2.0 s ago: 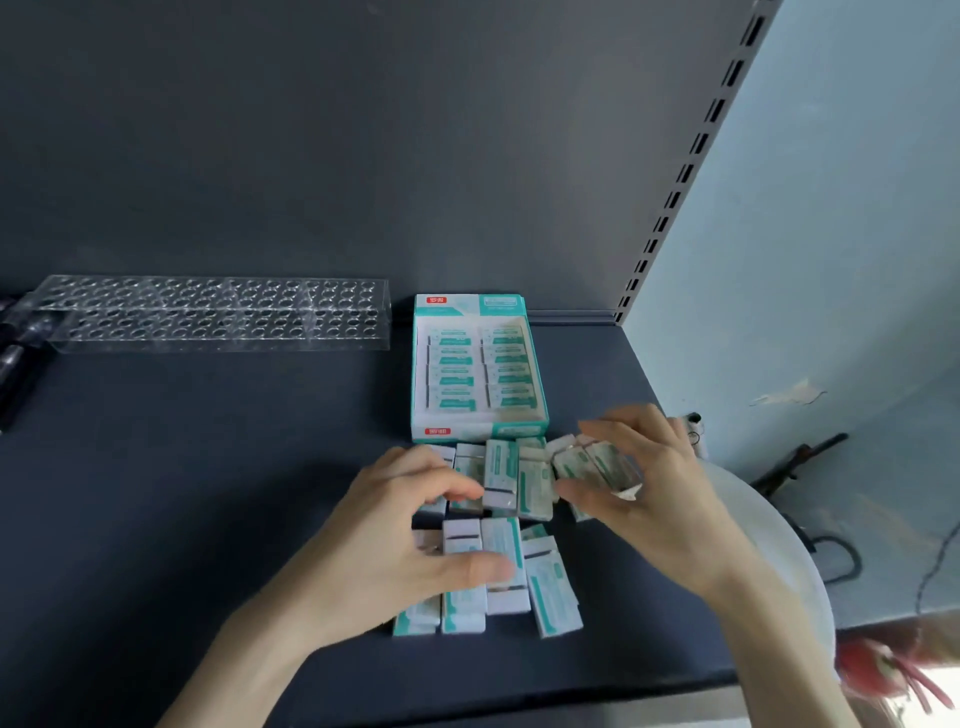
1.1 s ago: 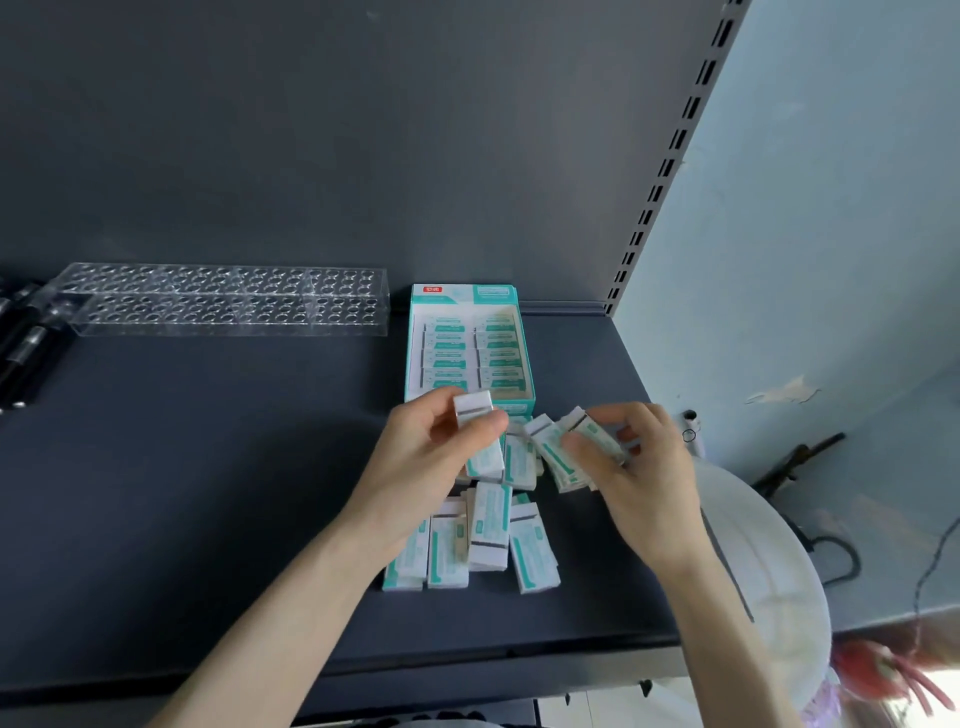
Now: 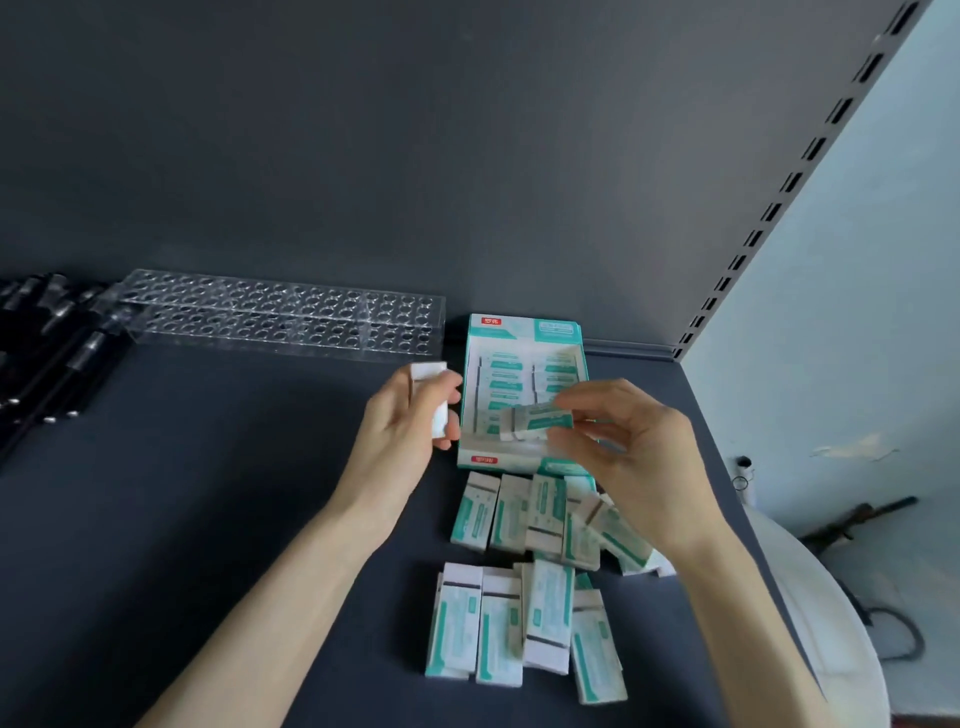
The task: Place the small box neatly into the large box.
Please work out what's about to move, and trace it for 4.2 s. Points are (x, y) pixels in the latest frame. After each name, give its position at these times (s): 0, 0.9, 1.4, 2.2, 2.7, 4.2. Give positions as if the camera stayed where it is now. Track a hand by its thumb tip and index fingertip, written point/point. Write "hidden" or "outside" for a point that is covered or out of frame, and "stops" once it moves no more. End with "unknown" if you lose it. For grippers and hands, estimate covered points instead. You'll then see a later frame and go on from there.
small white and teal box: (430, 398) (429, 406) (496, 404) (558, 444) stops
small white and teal box: (537, 422) (502, 439) stops
small white and teal box: (549, 605) (549, 605) (549, 605) (549, 605) (549, 605) (468, 455)
small white and teal box: (618, 533) (618, 533) (618, 533) (618, 533) (618, 533) (551, 456)
left hand: (450, 375)/(464, 388) (432, 382)/(457, 380) (504, 410)/(491, 390) (501, 438)/(488, 386) (505, 451)/(480, 409) (518, 454)/(496, 426)
right hand: (551, 432)/(549, 406) (510, 438)/(500, 454) (539, 419)/(522, 412) (581, 448)/(570, 441) (590, 464)/(584, 453) (558, 475)/(572, 435)

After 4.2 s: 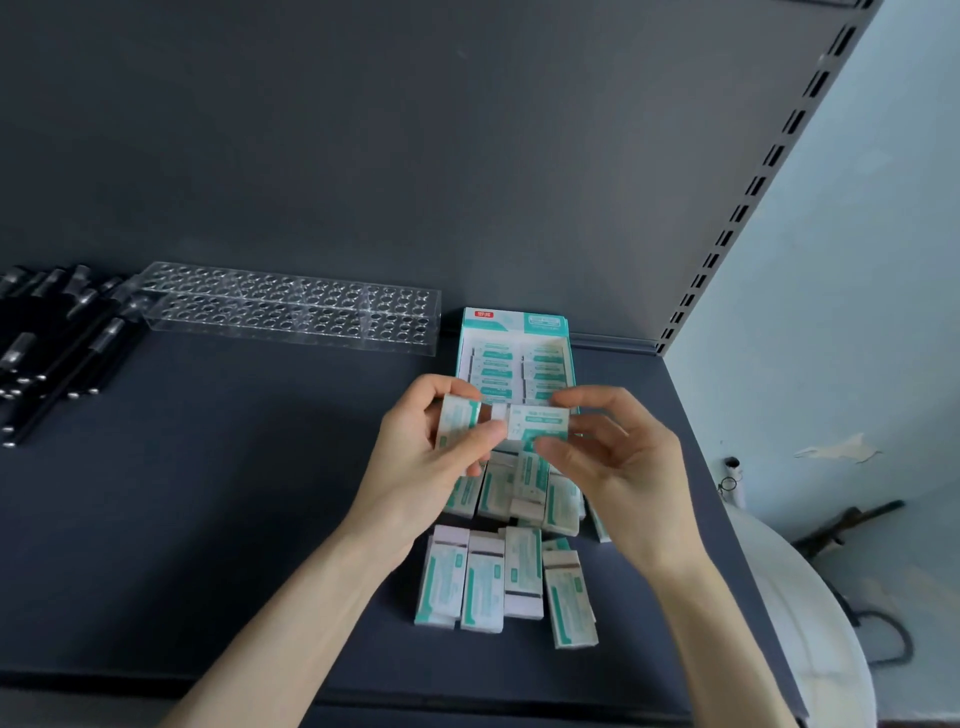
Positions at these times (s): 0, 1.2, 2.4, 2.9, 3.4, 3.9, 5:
small white and teal box: (458, 426) (438, 358) (508, 338) (500, 362) (511, 352) (547, 352) (544, 350)
small white and teal box: (533, 426) (494, 348) stops
left hand: (503, 425)/(483, 400) (444, 340)/(447, 321) (484, 347)/(485, 347) (496, 381)/(502, 322) (500, 360)/(479, 348) (534, 430)/(514, 337) (520, 412)/(492, 364)
right hand: (540, 444)/(553, 408) (513, 347)/(501, 338) (529, 332)/(513, 314) (518, 345)/(514, 325) (526, 374)/(525, 352) (559, 357)/(553, 342) (562, 399)/(553, 396)

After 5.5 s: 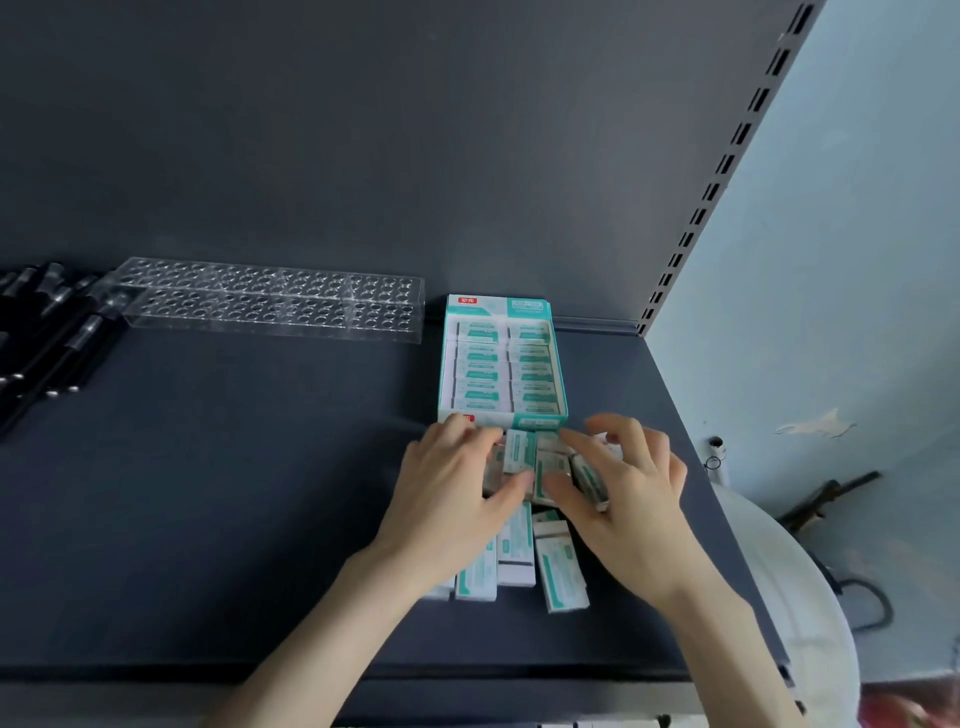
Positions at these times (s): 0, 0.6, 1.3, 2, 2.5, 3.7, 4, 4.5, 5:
small white and teal box: (519, 453) (509, 440) (435, 350) (418, 335) (424, 335) (496, 344) (533, 342) stops
small white and teal box: (552, 473) (554, 451) (494, 365) (486, 341) (478, 346) stops
left hand: (538, 458)/(516, 418) (508, 437)/(514, 429) (476, 347)/(480, 350) (423, 332)/(437, 335) (424, 330)/(430, 317) (471, 345)/(470, 327) (514, 409)/(478, 319) (513, 407)/(476, 316) (510, 408)/(469, 321)
right hand: (548, 473)/(552, 433) (547, 450)/(568, 411) (513, 364)/(505, 363) (499, 348)/(498, 328) (490, 348)/(482, 341) (513, 361)/(510, 335) (553, 349)/(551, 330) (538, 354)/(529, 345) (532, 350)/(523, 340)

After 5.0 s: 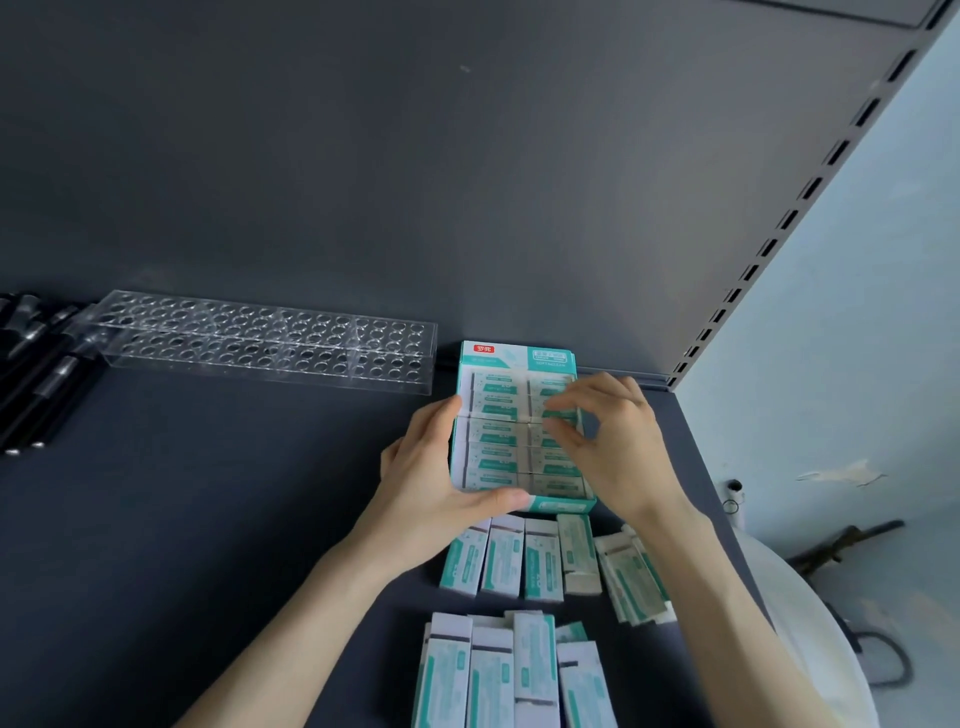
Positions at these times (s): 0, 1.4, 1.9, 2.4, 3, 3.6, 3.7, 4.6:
small white and teal box: (444, 669) (456, 578) (423, 475) (427, 418) (422, 433) (457, 424) (475, 423) (557, 435)
small white and teal box: (535, 668) (556, 578) (533, 481) (508, 425) (494, 428) hidden hidden (495, 431)
left hand: (531, 494)/(487, 383) (481, 599)/(486, 575) (493, 487)/(463, 476) (477, 432)/(464, 407) (433, 406)/(443, 399) (452, 408)/(452, 394) (463, 417)/(465, 398) (514, 493)/(467, 395)
right hand: (555, 414)/(545, 401) (557, 580)/(564, 548) (544, 490)/(544, 476) (530, 446)/(536, 419) (506, 431)/(504, 419) (504, 414)/(498, 407) (504, 423)/(490, 422) (567, 443)/(561, 424)

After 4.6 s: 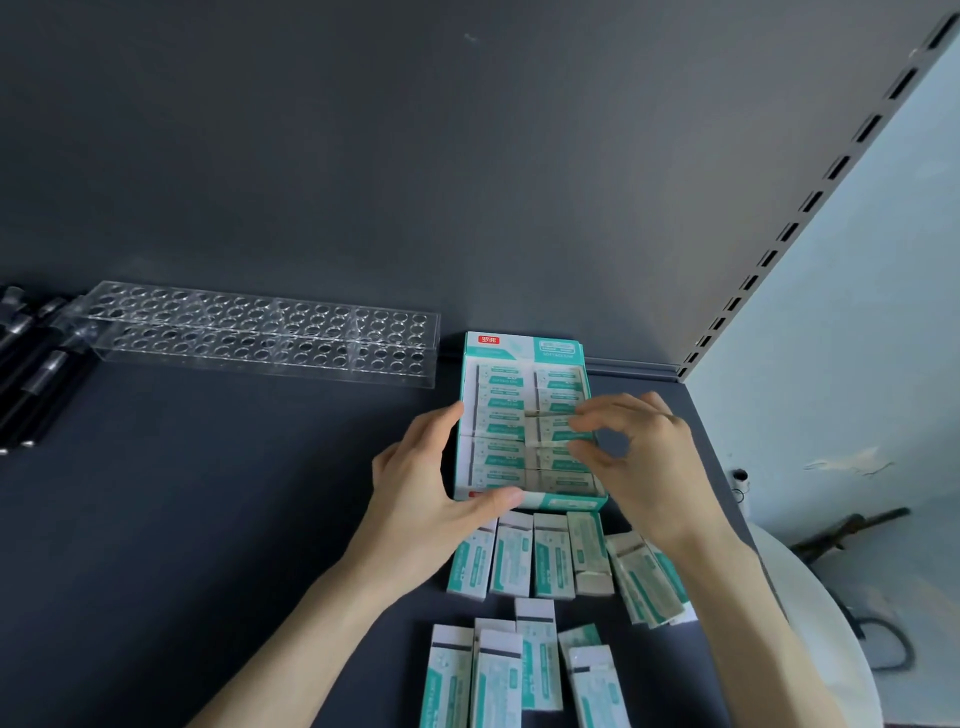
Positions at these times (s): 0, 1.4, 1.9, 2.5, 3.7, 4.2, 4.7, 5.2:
small white and teal box: (597, 687) (597, 687) (584, 657) (521, 535) (421, 431) (447, 429) (521, 444) (568, 454)
small white and teal box: (657, 579) (679, 581) (679, 591) (647, 580) (499, 448) stops
left hand: (522, 491)/(472, 389) outside/(592, 612) outside/(616, 669) (556, 541)/(564, 536) (423, 397)/(437, 390) (439, 409)/(438, 402) (494, 453)/(497, 425) (517, 487)/(481, 403)
right hand: (576, 437)/(570, 418) (630, 579)/(649, 526) (636, 583)/(646, 551) (639, 565)/(659, 575) (516, 459)/(512, 446) (511, 450)/(506, 442) (540, 460)/(534, 430) (583, 466)/(580, 443)

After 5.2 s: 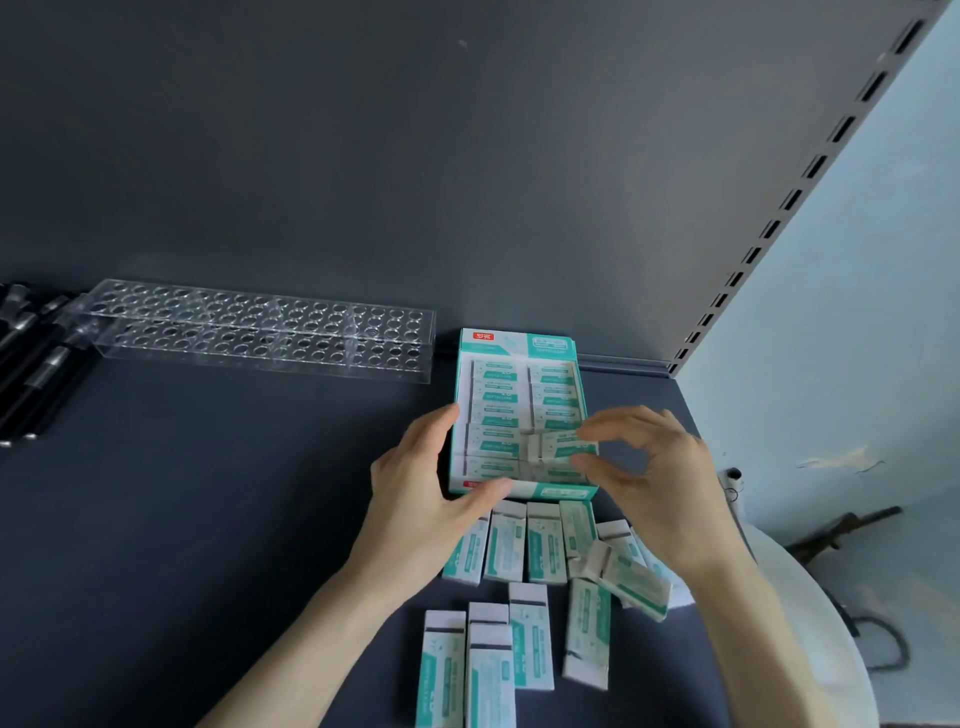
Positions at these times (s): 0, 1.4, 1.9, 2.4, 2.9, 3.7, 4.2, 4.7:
small white and teal box: (466, 551) (466, 551) (450, 541) (466, 512) (427, 443) (419, 439) (443, 439) (497, 442)
small white and teal box: (627, 579) (630, 581) (631, 576) (565, 513) (519, 461) (490, 466) stops
left hand: (510, 476)/(475, 395) (516, 552)/(459, 508) (459, 540)/(465, 504) (532, 502)/(526, 487) (480, 450)/(471, 435) (414, 408)/(441, 423) (430, 420)/(438, 406) (479, 449)/(472, 419)
right hand: (575, 456)/(572, 434) (592, 570)/(599, 533) (585, 572)/(595, 535) (553, 530)/(560, 505) (535, 475)/(540, 445) (511, 466)/(503, 458) (515, 460)/(502, 436) (526, 471)/(535, 439)

